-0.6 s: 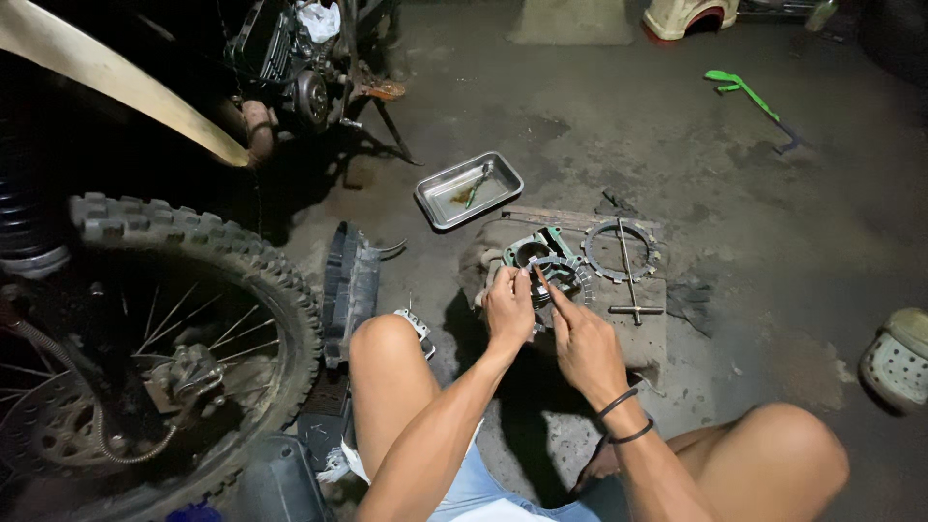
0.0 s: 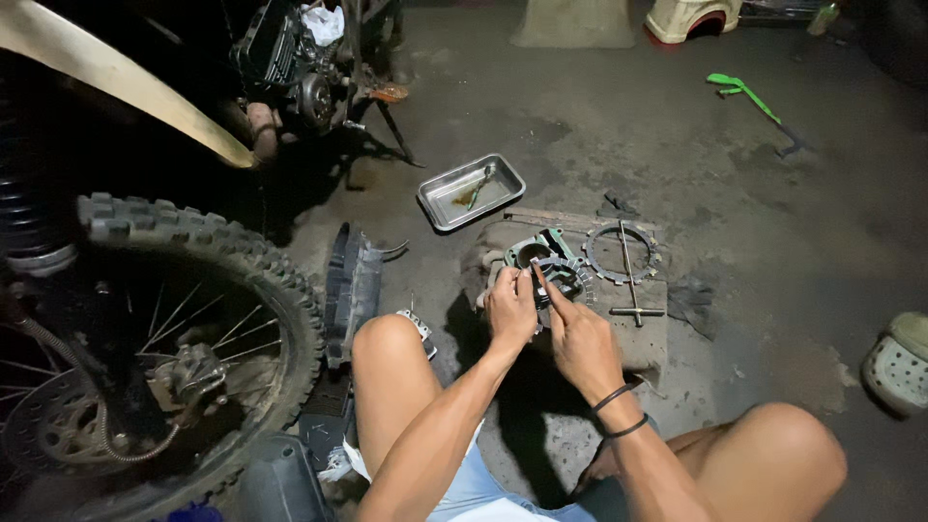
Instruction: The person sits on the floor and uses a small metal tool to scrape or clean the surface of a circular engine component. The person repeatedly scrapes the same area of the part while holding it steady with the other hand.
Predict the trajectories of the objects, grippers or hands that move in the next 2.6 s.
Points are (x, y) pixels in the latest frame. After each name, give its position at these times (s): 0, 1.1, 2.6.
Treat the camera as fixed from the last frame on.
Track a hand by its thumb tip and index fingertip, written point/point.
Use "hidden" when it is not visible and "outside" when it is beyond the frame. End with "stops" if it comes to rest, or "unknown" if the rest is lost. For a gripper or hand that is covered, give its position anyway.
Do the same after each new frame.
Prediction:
toothed metal clutch plate ring: (560, 286) (557, 285) (547, 309)
small thin metal scraping tool: (541, 277) (542, 279) (597, 283)
right hand: (553, 313)/(544, 284) (558, 314)/(545, 284) (586, 300)/(598, 264)

